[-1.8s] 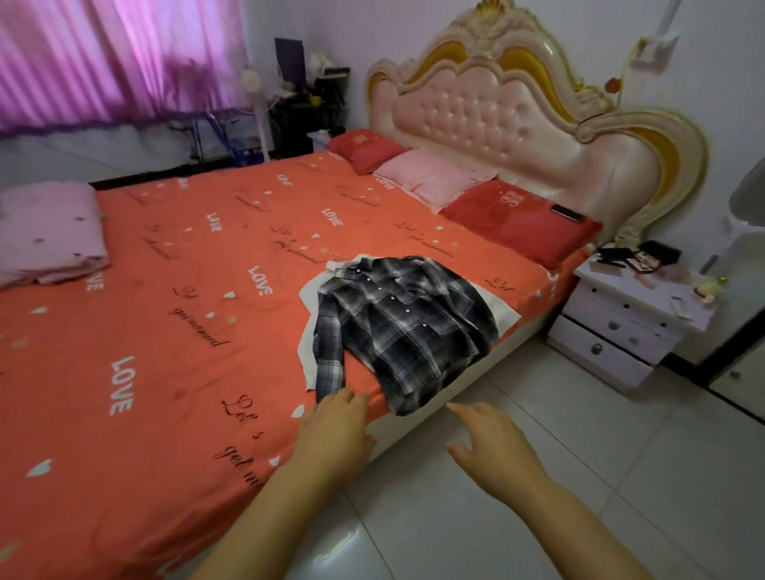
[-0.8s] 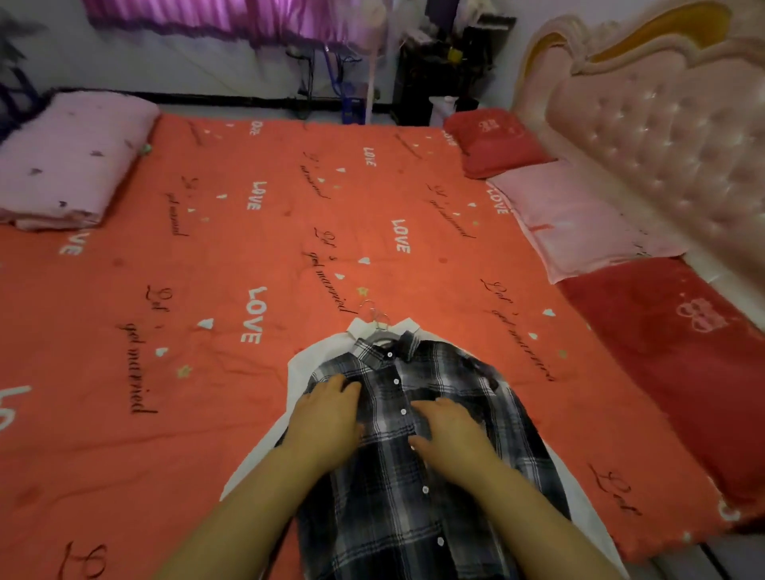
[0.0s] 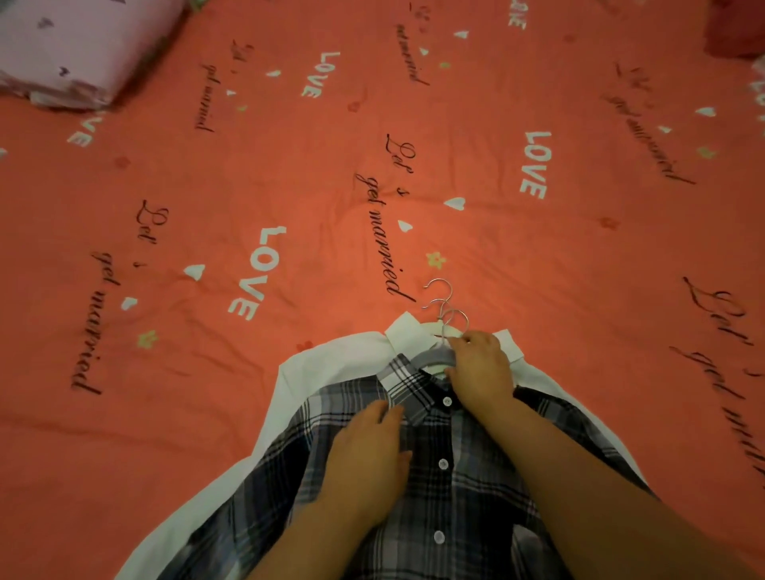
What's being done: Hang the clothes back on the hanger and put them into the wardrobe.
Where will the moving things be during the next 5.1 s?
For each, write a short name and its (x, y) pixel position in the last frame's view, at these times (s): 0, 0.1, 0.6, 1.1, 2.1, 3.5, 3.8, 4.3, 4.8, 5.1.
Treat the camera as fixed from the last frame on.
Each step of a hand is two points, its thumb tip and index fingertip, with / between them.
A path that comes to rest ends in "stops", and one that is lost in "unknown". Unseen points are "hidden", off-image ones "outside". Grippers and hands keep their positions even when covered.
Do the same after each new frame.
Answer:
dark plaid shirt on hanger: (440, 484) (444, 481) (419, 521) hidden hidden hidden hidden hidden hidden hidden
left hand: (411, 439)/(401, 389) (407, 441)/(398, 391) (338, 508)/(308, 410) unknown
right hand: (449, 362)/(451, 337) (453, 356)/(452, 341) (406, 463)/(391, 444) unknown

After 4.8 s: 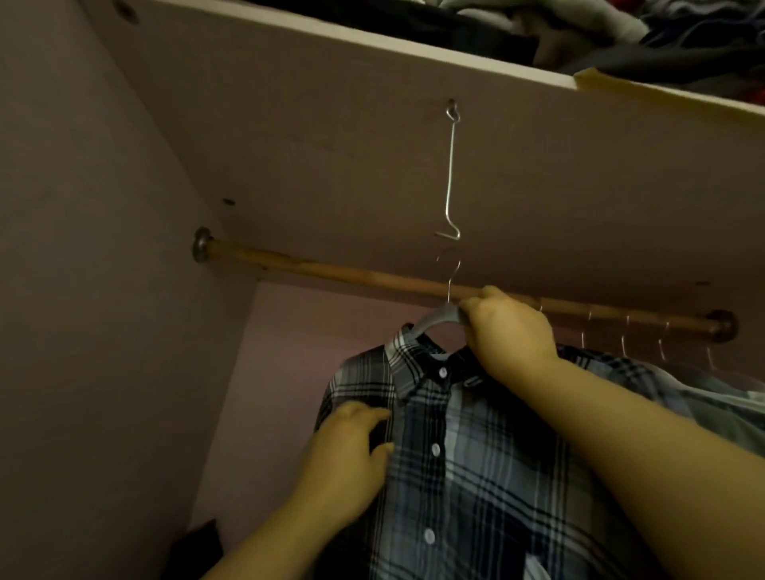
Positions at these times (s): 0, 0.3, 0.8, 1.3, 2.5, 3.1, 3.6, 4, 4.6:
dark plaid shirt on hanger: (466, 478) (444, 489) (441, 573) stops
left hand: (394, 428)/(392, 390) (374, 480)/(377, 439) outside/(325, 514) unknown
right hand: (482, 323)/(471, 323) (457, 360)/(441, 347) (393, 544)/(383, 479) unknown

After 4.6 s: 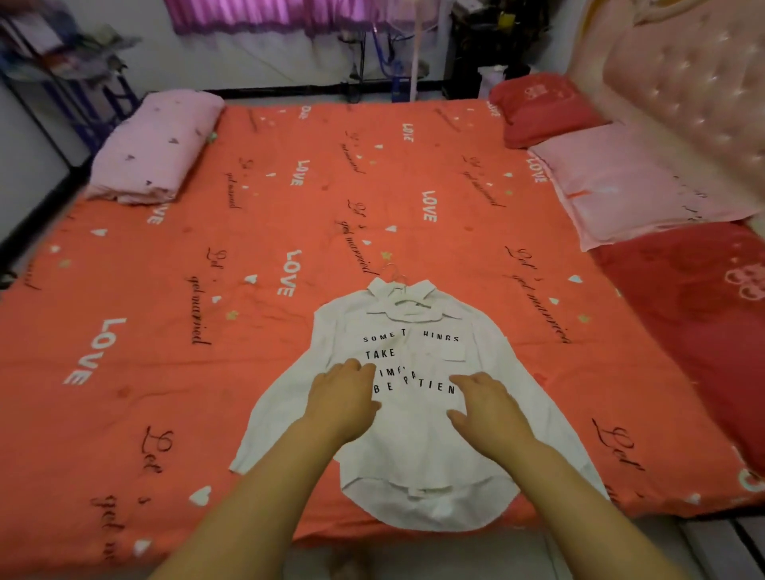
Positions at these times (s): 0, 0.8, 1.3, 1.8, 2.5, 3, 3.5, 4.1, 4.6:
white shirt with black lettering on hanger: (412, 395) (412, 395) (423, 395) (406, 340) outside hidden hidden hidden hidden
left hand: (379, 395)/(370, 365) (382, 318)/(378, 307) (390, 324)/(384, 313) (378, 263)/(369, 241) unknown
right hand: (447, 404)/(449, 368) (414, 312)/(413, 298) (414, 300)/(413, 294) (390, 256)/(381, 247) outside unknown

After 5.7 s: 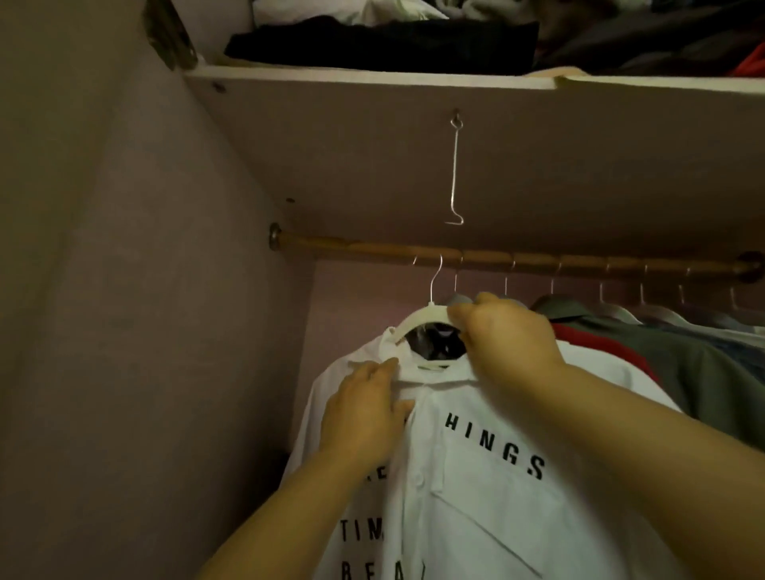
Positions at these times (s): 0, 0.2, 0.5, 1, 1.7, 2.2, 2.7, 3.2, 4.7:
white shirt with black lettering on hanger: (454, 478) (434, 419) (428, 422) (439, 518) stops
left hand: (410, 388)/(397, 346) (396, 364)/(385, 330) (377, 380)/(367, 348) outside/(261, 539) unknown
right hand: (475, 336)/(456, 316) (462, 297)/(448, 279) (445, 317)/(438, 305) (347, 556)/(329, 511) unknown

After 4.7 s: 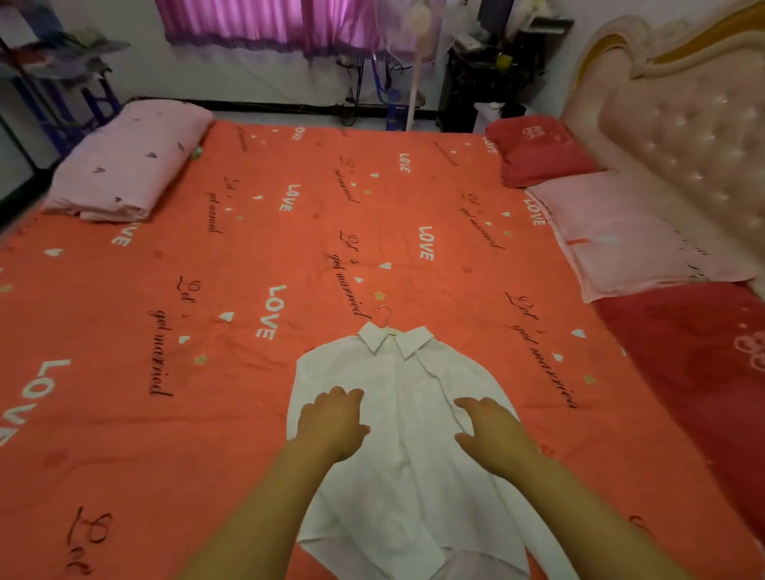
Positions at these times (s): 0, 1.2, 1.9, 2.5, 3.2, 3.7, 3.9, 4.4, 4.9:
plain white shirt on hanger: (404, 448) (395, 416) (377, 345) outside hidden hidden hidden hidden hidden
left hand: (369, 420)/(359, 389) (378, 351)/(369, 328) (345, 279)/(338, 252) unknown
right hand: (453, 427)/(454, 390) (394, 332)/(391, 326) (360, 277)/(353, 254) unknown

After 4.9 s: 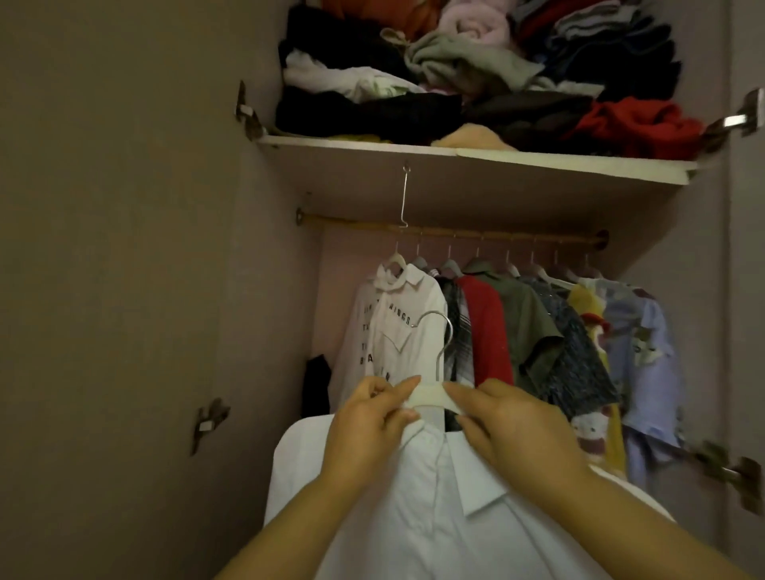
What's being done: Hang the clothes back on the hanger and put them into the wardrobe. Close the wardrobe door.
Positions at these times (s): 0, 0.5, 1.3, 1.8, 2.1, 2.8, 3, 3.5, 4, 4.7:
plain white shirt on hanger: (430, 514) (391, 385) (383, 322) (365, 364) (365, 364) (365, 364) (365, 364) (365, 364) (365, 364) hidden
white wardrobe door with gold swirls: (108, 299) (108, 299) (108, 299) (108, 299) (108, 299) (108, 299) (108, 299) (98, 288) (229, 267) (334, 297)
left hand: (414, 408)/(419, 367) (364, 304)/(368, 283) (354, 267)/(353, 258) (343, 312)/(336, 291) (335, 369)/(328, 345) outside/(269, 550) outside outside outside/(27, 502) (428, 491)/(385, 396)
right hand: (453, 404)/(433, 365) (390, 299)/(381, 285) (373, 258)/(371, 253) (362, 307)/(355, 291) (370, 379)/(360, 356) outside/(351, 533) outside unknown

